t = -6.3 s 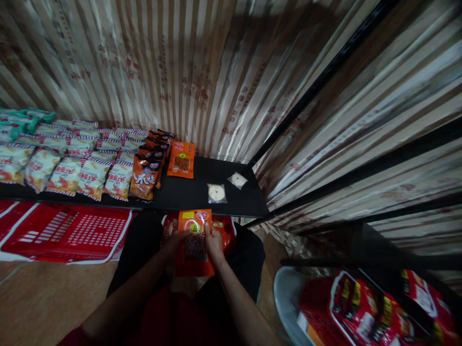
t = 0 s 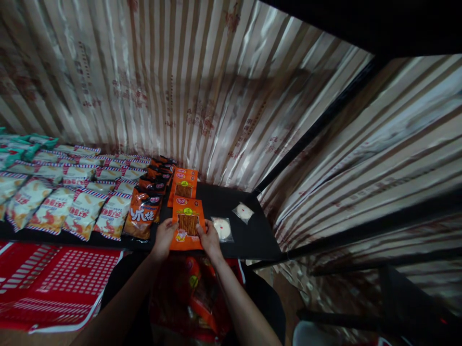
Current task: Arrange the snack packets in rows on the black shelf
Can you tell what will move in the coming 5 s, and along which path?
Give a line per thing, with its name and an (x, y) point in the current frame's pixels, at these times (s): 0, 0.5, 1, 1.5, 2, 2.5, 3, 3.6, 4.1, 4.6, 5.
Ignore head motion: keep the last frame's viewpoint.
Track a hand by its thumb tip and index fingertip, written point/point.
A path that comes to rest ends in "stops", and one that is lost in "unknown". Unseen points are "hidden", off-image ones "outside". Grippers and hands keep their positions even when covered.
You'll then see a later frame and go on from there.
orange snack packet with yellow sticker: (187, 224) (186, 215) (185, 205) (185, 199) stops
left hand: (179, 224)/(179, 221) (177, 213)/(178, 208) (176, 205)/(176, 197) (181, 202)/(179, 198) (182, 198)/(179, 194) (182, 198)/(179, 193) (181, 197)/(178, 192) (186, 202)/(185, 194) stops
right hand: (199, 225)/(200, 222) (197, 215)/(199, 209) (195, 206)/(198, 200) (194, 201)/(197, 195) stops

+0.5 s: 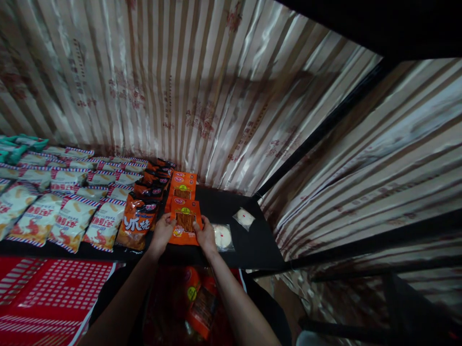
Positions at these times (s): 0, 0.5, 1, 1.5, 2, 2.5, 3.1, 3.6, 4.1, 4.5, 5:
orange snack packet with yellow sticker: (185, 222) (184, 211) (183, 205) (183, 202) stops
left hand: (175, 220)/(176, 214) (174, 211)/(174, 202) (179, 208)/(177, 204) (181, 204)/(178, 199) (181, 203)/(178, 197) (180, 203)/(177, 197) (185, 207)/(184, 199) stops
right hand: (196, 222)/(198, 216) (194, 212)/(198, 205) (193, 207)/(196, 200) (191, 204)/(195, 198) stops

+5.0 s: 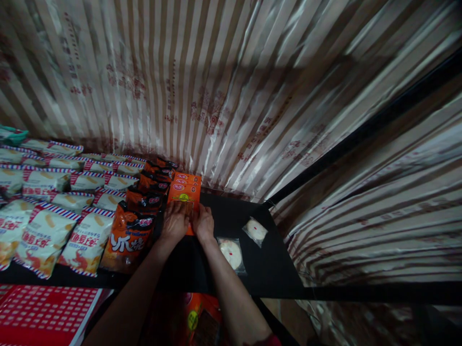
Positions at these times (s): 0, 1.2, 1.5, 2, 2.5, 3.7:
right hand: (197, 212)/(196, 207) (200, 197)/(199, 195) (201, 195)/(199, 192) (200, 196)/(200, 191) (196, 195)/(199, 187) (196, 194)/(199, 188)

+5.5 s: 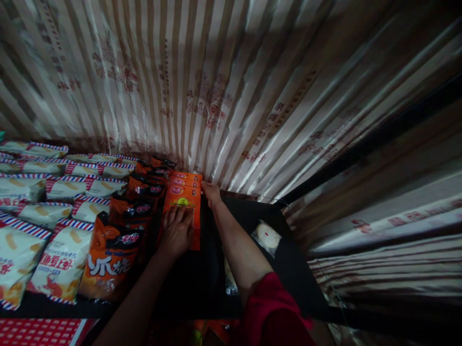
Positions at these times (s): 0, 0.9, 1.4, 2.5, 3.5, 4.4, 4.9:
right hand: (200, 182)/(199, 185) (201, 187)/(206, 183) (173, 193)/(169, 189) (173, 198)/(170, 193) (208, 194)/(204, 191) (201, 191)/(200, 193) (201, 192)/(200, 193)

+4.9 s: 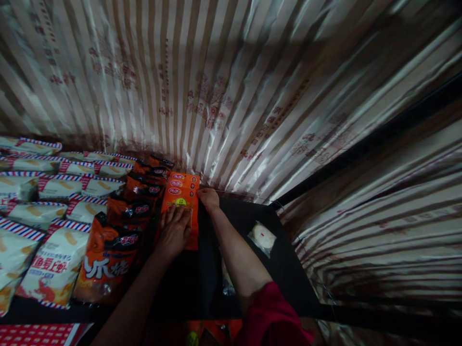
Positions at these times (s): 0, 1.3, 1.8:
right hand: (198, 193)/(197, 194) (200, 193)/(200, 191) (195, 203)/(193, 198)

